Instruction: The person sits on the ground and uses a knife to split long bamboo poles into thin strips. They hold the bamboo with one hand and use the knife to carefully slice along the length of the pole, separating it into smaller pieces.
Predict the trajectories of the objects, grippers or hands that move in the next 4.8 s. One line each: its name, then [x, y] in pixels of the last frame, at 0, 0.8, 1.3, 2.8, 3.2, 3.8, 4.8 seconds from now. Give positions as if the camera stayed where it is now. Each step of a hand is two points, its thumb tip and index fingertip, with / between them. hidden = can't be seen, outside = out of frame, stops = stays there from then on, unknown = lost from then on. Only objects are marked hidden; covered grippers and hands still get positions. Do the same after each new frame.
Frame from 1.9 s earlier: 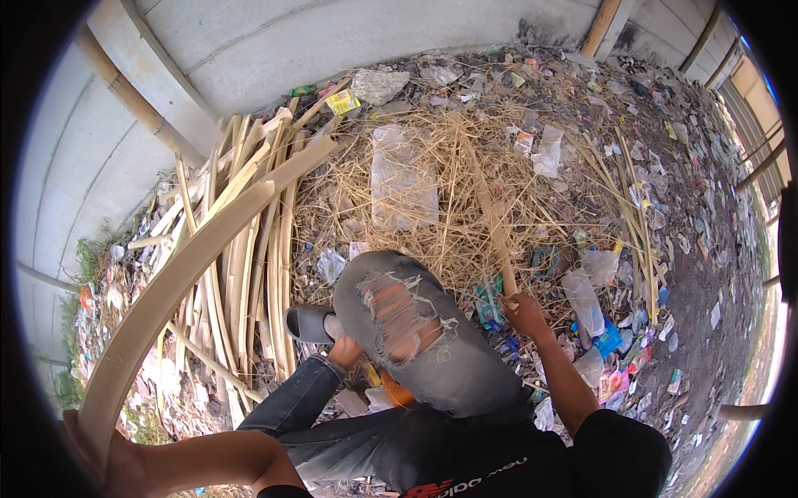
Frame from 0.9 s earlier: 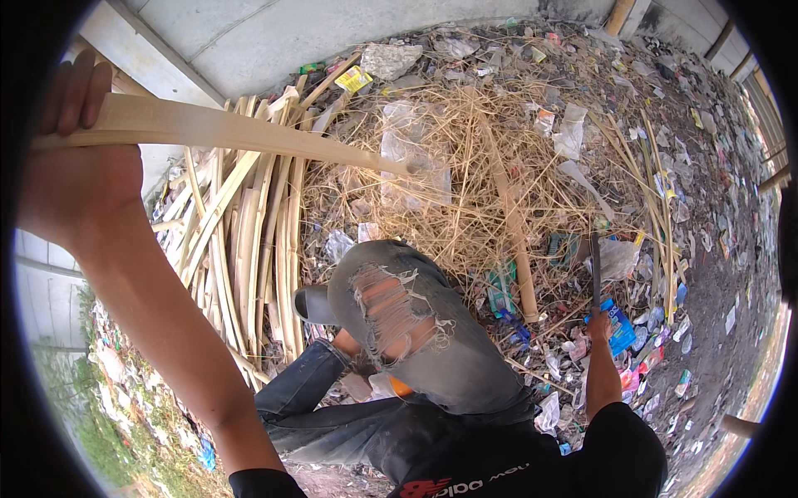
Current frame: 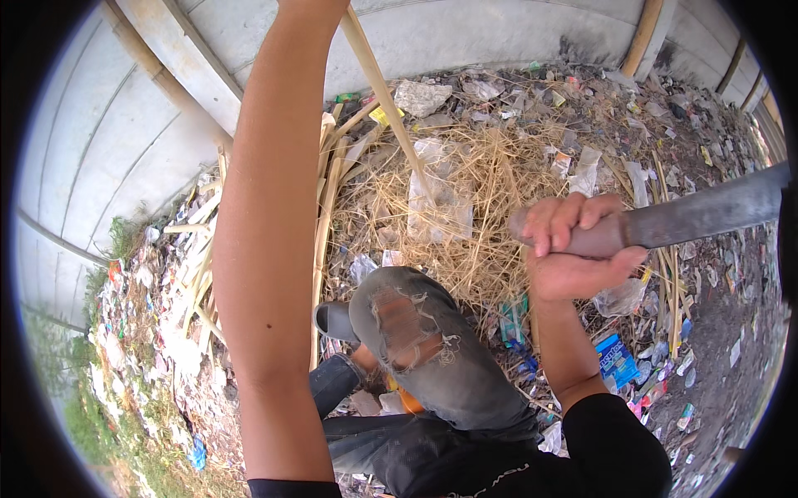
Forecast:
split bamboo slat: [364, 56] [352, 50] [350, 43] [347, 38] [349, 32] [347, 30] [325, 33]
machete with wooden handle: [686, 218] [441, 228] [657, 144] [465, 225] [502, 149] [471, 179] [421, 203]
right hand: [655, 263]/[584, 216] [468, 256]/[468, 281] [659, 197]/[593, 214] [479, 259]/[476, 287] [479, 248]/[464, 265] [474, 254]/[469, 280] [436, 255]/[440, 277]

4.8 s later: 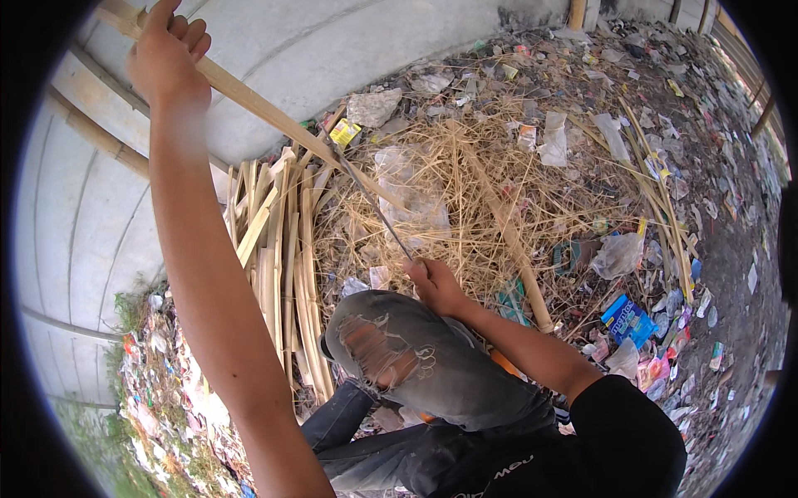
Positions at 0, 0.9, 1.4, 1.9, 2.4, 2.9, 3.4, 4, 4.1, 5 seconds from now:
split bamboo slat: [237, 91] [206, 118] [206, 202] [248, 219] [159, 152] [111, 170] [153, 133] [288, 94] [292, 93] [286, 102]
machete with wooden handle: [384, 218] [407, 239] [438, 254] [457, 256] [452, 265] [454, 267] [454, 266] [433, 210] [423, 190] [413, 228]
left hand: [171, 5]/[174, 15] [148, 45]/[139, 70] [240, 183]/[223, 183] [228, 222]/[221, 234] [177, 186]/[176, 204] [144, 155]/[152, 186] [139, 111]/[153, 118] [302, 98]/[302, 103] [306, 99]/[306, 102] [289, 69]/[299, 87]
right hand: [409, 266]/[422, 285] [428, 278]/[439, 294] [453, 282]/[457, 302] [473, 302]/[477, 304] [470, 294]/[475, 315] [469, 302]/[477, 319] [473, 300]/[480, 322] [466, 258]/[472, 289] [461, 246]/[466, 280] [432, 256]/[445, 279]

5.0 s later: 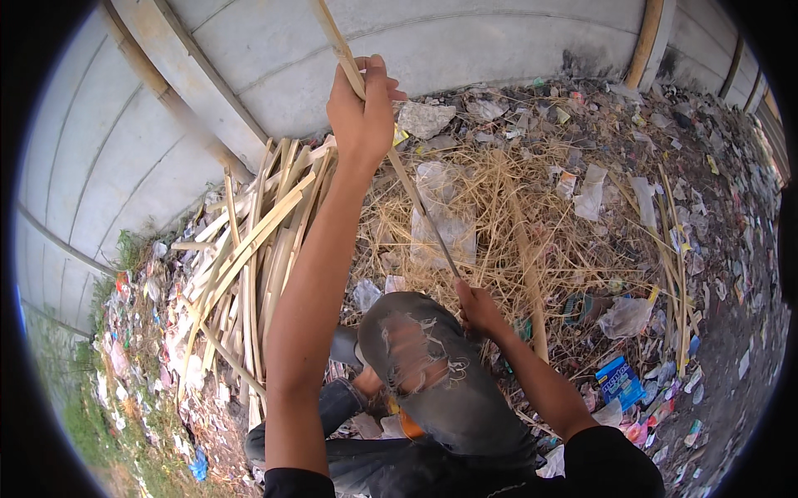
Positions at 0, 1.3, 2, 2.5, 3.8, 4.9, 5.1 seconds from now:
split bamboo slat: [363, 93] [320, 89] [370, 90] [353, 82] [336, 72] [325, 91] [319, 99]
machete with wooden handle: [444, 249] [451, 261] [600, 152] [478, 184] [477, 223] [507, 205] [455, 238]
left hand: [376, 62]/[377, 82] [337, 72]/[344, 100] [390, 63]/[384, 89] [378, 66]/[368, 93] [374, 77]/[361, 98] [356, 88]/[340, 110] [351, 94]/[335, 113]
right hand: [456, 281]/[462, 306] [464, 290]/[466, 316] [577, 233]/[514, 255] [492, 245]/[476, 279] [484, 282]/[468, 304] [485, 269]/[465, 298] [471, 269]/[472, 308]

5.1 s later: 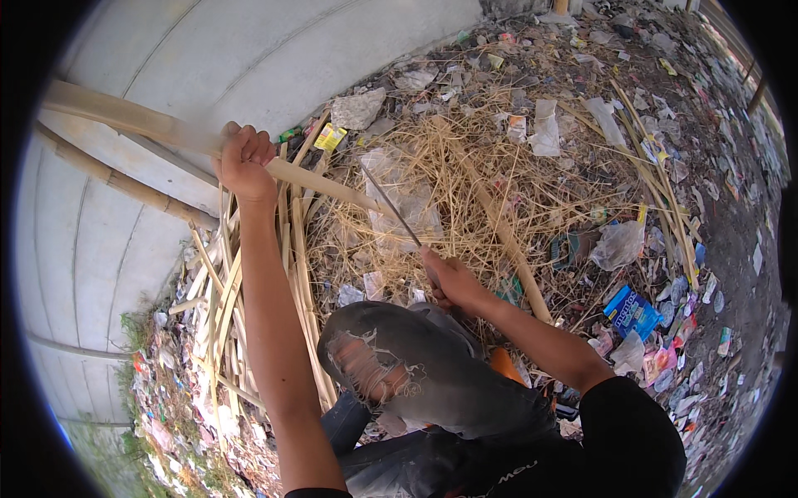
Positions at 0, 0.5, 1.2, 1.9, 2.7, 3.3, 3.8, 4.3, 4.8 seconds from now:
split bamboo slat: [214, 144] [222, 131] [227, 127] [233, 119] [228, 129] [224, 134] [225, 135] [224, 142] [221, 144]
machete with wooden handle: [401, 222] [414, 215] [452, 149] [430, 247] [478, 148] [430, 183] [430, 187] [431, 185] [451, 180]
left hand: [242, 126]/[234, 150] [251, 120]/[243, 137] [258, 114]/[251, 132] [266, 110]/[262, 126] [260, 121]/[258, 134] [260, 132]/[254, 144] [256, 136]/[253, 145] [257, 140]/[248, 150] [254, 141]/[243, 156]
right hand: [427, 248]/[442, 286] [441, 255]/[444, 291] [447, 241]/[436, 282] [440, 261]/[442, 296] [463, 235]/[445, 272] [446, 255]/[436, 284] [444, 252]/[438, 287] [442, 254]/[434, 286] [450, 258]/[437, 291]

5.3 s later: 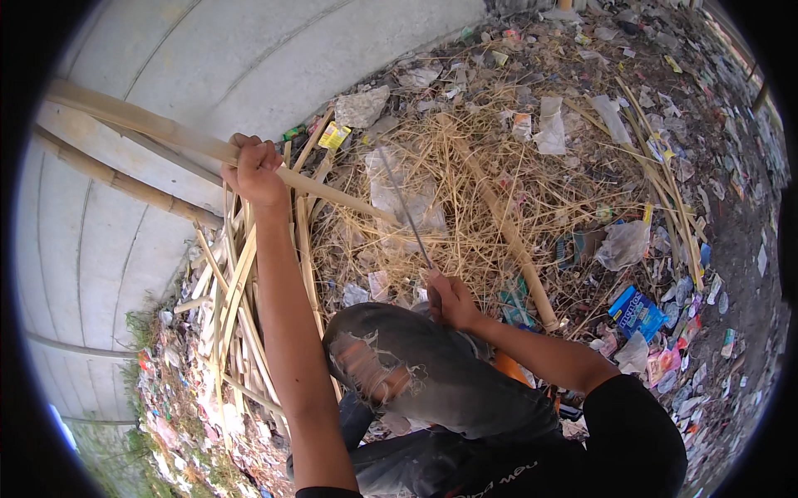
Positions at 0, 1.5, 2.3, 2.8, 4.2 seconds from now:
split bamboo slat: [223, 151] [215, 163] [201, 243] [292, 331] [318, 341]
machete with wooden handle: [411, 224] [379, 240] [445, 256] [590, 237] hidden
blue utility knife: hidden hidden hidden [541, 344] [283, 226]
left hand: [256, 146]/[250, 158] [252, 164]/[242, 172] [221, 235]/[218, 226] [253, 386]/[264, 371] [301, 456]/[306, 424]
right hand: [440, 269]/[441, 300] [409, 274]/[425, 299] [475, 289]/[491, 307] [593, 267]/[602, 269] [277, 205]/[300, 209]

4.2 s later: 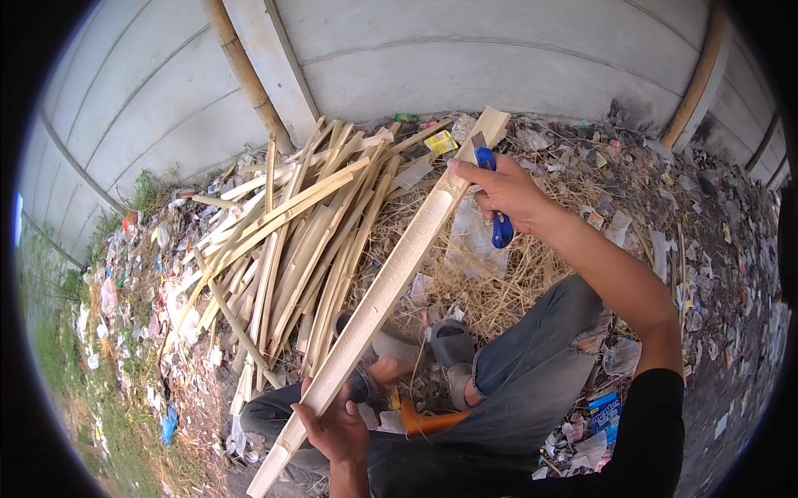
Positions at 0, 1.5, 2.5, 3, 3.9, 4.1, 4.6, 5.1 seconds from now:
split bamboo slat: [378, 303] [398, 348] [361, 377] [373, 371] [415, 354] [413, 354] [422, 375] [402, 371]
blue utility knife: [491, 187] [425, 288] [426, 278] [407, 301] [461, 294] [457, 293] [487, 228] [466, 271]
left hand: [291, 405]/[311, 374] [420, 307]/[421, 293] [375, 326]/[375, 320] [393, 321]/[387, 313] [441, 320]/[436, 330] [439, 322]/[433, 333] [449, 344]/[444, 352] [422, 326]/[425, 304]
right hand: [455, 167]/[461, 183] [428, 297]/[445, 294] [421, 273]/[428, 261] [403, 304]/[420, 290] [457, 301]/[467, 302] [448, 308]/[462, 306] [473, 241]/[485, 254] [459, 276]/[470, 286]

